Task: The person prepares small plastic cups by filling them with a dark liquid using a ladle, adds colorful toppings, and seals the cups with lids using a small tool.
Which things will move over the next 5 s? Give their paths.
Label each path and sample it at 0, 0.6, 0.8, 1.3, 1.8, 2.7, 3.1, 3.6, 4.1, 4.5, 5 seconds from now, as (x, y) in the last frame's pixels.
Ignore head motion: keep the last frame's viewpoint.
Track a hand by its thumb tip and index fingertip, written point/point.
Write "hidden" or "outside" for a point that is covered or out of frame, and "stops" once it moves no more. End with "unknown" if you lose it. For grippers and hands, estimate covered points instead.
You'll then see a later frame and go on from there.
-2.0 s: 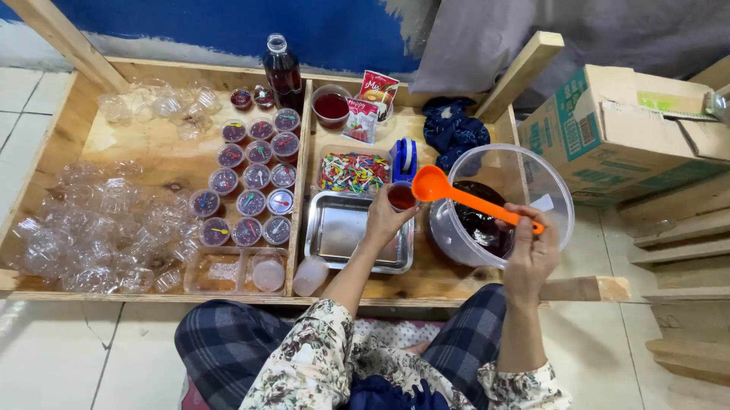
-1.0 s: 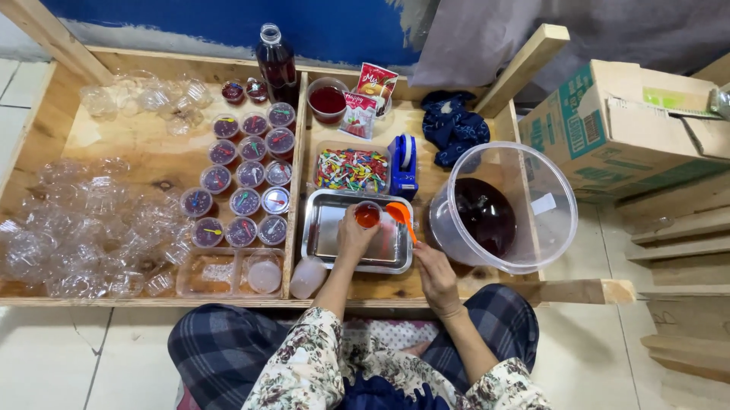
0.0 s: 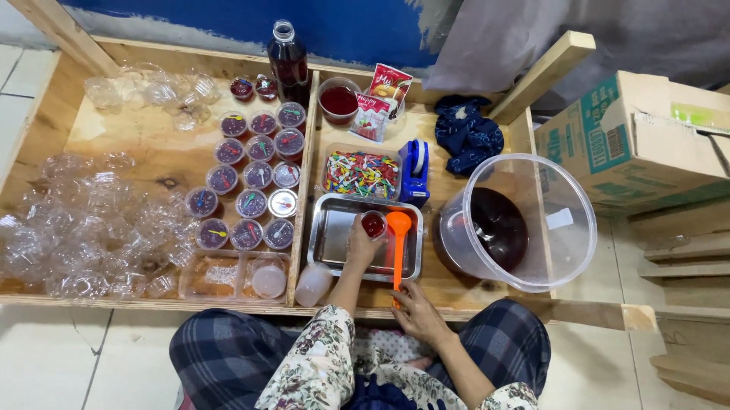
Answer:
orange plastic ladle: (398, 245) (400, 270) stops
clear round cup lid: hidden hidden hidden hidden hidden (274, 263) (275, 266) (346, 240) (382, 218) (376, 224) (376, 225)
left hand: (387, 242)/(360, 214) (355, 233)/(352, 216) (325, 236)/(326, 221) (270, 271)/(268, 257) (276, 271)/(271, 262) (262, 264)/(258, 261) (263, 267)/(259, 260) (293, 261)/(281, 245) (360, 252)/(350, 232) (376, 242)/(364, 218) (369, 240)/(364, 216)
right hand: (393, 309)/(391, 292) (367, 256)/(362, 244) (341, 249)/(334, 241) (292, 271)/(283, 265) (298, 269)/(285, 255) (286, 267)/(286, 250) (286, 267)/(285, 252) (340, 242)/(341, 228) (398, 219)/(396, 212) (389, 219)/(386, 214) (378, 238)/(379, 214)

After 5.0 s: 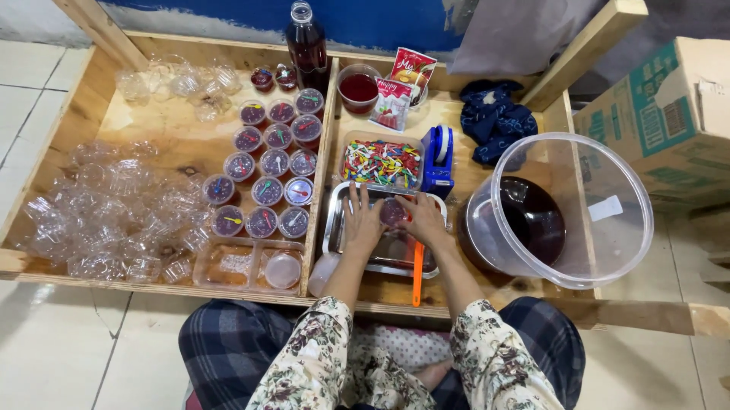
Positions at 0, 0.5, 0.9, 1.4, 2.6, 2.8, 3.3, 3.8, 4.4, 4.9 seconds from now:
small plastic cup of dark liquid: (394, 214) (393, 218) (391, 214) (391, 213) (407, 203) (409, 205) (409, 200) (413, 206) (414, 202) (417, 209)
clear round cup lid: (394, 211) (393, 214) (391, 211) (391, 209) (407, 201) (409, 201) (410, 198) (414, 204) (415, 200) (417, 207)
left hand: (386, 227)/(381, 201) (381, 214)/(380, 206) (377, 219)/(382, 205) (384, 227)/(382, 201) (400, 199)/(397, 204) (402, 197)/(399, 201) (409, 197)/(402, 199) (416, 209)/(407, 208) (424, 209)/(409, 207) (419, 212)/(410, 214)
right hand: (396, 225)/(398, 199) (395, 230)/(397, 202) (395, 229)/(397, 200) (389, 224)/(397, 195) (425, 191)/(424, 188) (424, 191)/(417, 198) (425, 191)/(418, 199) (425, 184)/(421, 197) (427, 182)/(423, 191) (422, 188)/(423, 200)

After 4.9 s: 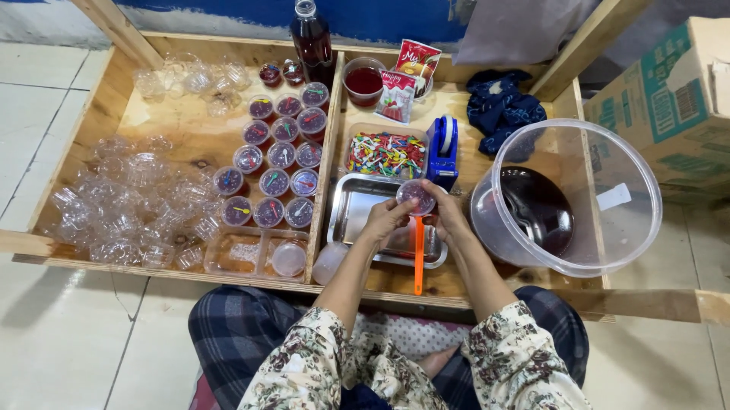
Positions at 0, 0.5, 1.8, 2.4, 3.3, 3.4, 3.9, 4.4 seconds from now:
left hand: (417, 203)/(410, 205) (416, 195)/(404, 193) (403, 185)/(405, 200) (401, 182)/(406, 198) (400, 188)/(405, 203) (401, 189)/(406, 203) (403, 190)/(409, 200) (406, 198)/(404, 208)

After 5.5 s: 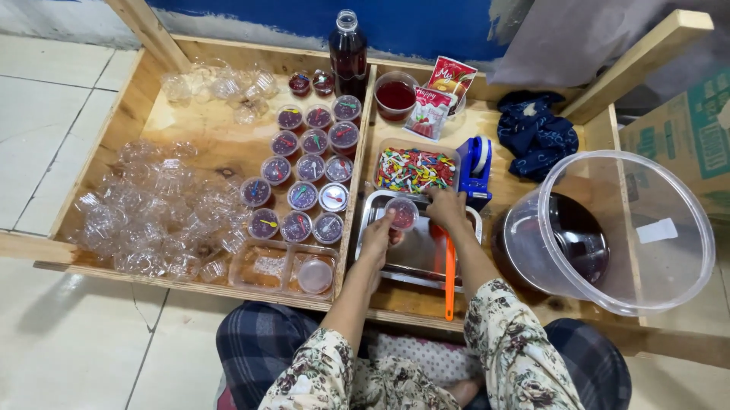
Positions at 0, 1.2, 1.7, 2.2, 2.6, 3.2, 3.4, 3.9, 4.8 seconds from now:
small plastic cup of dark liquid: (400, 215) (394, 218) (363, 216) (342, 205) (334, 189) (341, 178) (340, 173) (339, 169) (342, 167)
clear round cup lid: (400, 213) (394, 216) (363, 213) (342, 203) (334, 185) (340, 175) (339, 170) (339, 166) (342, 164)
tiny colored plastic spoon: hidden hidden (364, 216) (342, 203) (334, 185) (340, 175) (339, 170) (339, 166) (342, 164)
left hand: (393, 209)/(396, 221) (386, 212)/(388, 224) (351, 210)/(358, 223) (332, 210)/(325, 204) (329, 193)/(322, 187) (332, 185)/(328, 178) (332, 179)/(328, 172) (332, 174)/(327, 170) (348, 222)/(346, 213)
right hand: (432, 204)/(424, 194) (406, 210)/(401, 205) (377, 212)/(374, 200) (357, 202)/(360, 190) (353, 192)/(348, 171) (361, 197)/(351, 170) (360, 196)/(351, 168) (359, 194)/(354, 162) (385, 275)/(362, 262)

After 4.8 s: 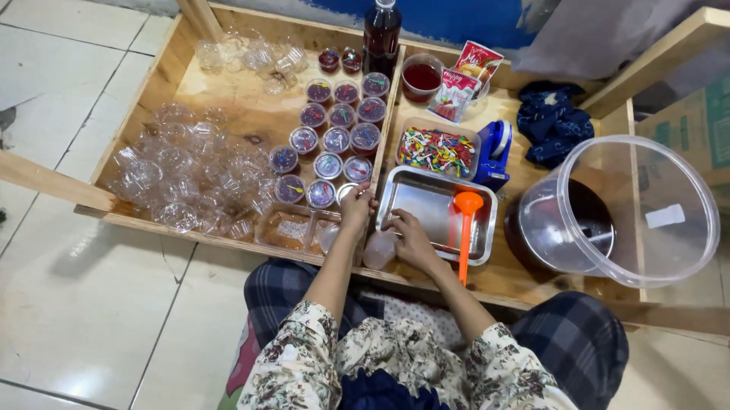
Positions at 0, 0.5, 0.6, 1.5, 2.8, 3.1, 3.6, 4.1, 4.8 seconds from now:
orange plastic ladle: (467, 228) (467, 228) (467, 228) (467, 228) (466, 229) (466, 223) (537, 242) (627, 216) (568, 200)
stack of translucent plastic cups: (380, 249) (383, 252) (388, 245) (396, 234) (417, 249) stops
empty clear plastic cup: hidden hidden hidden (395, 221) (472, 197) (468, 189) (464, 183) (497, 191) (498, 192)
left hand: (369, 192)/(368, 185) (374, 203)/(373, 195) (374, 205)/(373, 195) (371, 204)/(373, 202) (488, 214)/(460, 178) (486, 209)/(457, 173) (483, 201)/(451, 168) (513, 208)/(484, 171) (512, 210)/(486, 173)
right hand: (402, 244)/(382, 229) (383, 269)/(379, 233) (383, 259)/(388, 225) (384, 235)/(404, 208) (464, 260)/(462, 240) (463, 252)/(453, 244) (560, 261)/(555, 256) (655, 232)/(646, 223) (567, 204)/(563, 197)

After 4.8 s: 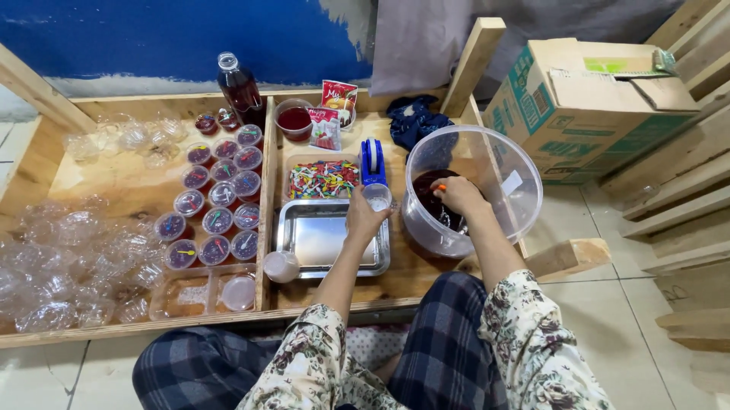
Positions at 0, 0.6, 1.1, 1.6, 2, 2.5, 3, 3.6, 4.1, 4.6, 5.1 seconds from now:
orange plastic ladle: (440, 189) (443, 201) (451, 187) (451, 188) (437, 199) (434, 194) (435, 191) (439, 202) (451, 186) (436, 193) (441, 205)
empty clear plastic cup: (376, 198) (382, 188) (392, 177) stops
left hand: (392, 211)/(362, 185) (398, 200)/(368, 174) (414, 187)/(378, 161) stops
right hand: (435, 192)/(432, 188) (436, 203)/(435, 200) (446, 194)/(444, 191) (444, 193)/(440, 188) (434, 200)/(428, 197) (429, 198)/(427, 193) (436, 191)/(430, 185) (432, 204)/(430, 203) (451, 192)/(448, 191) (435, 195)/(429, 189) (437, 196)/(434, 198)

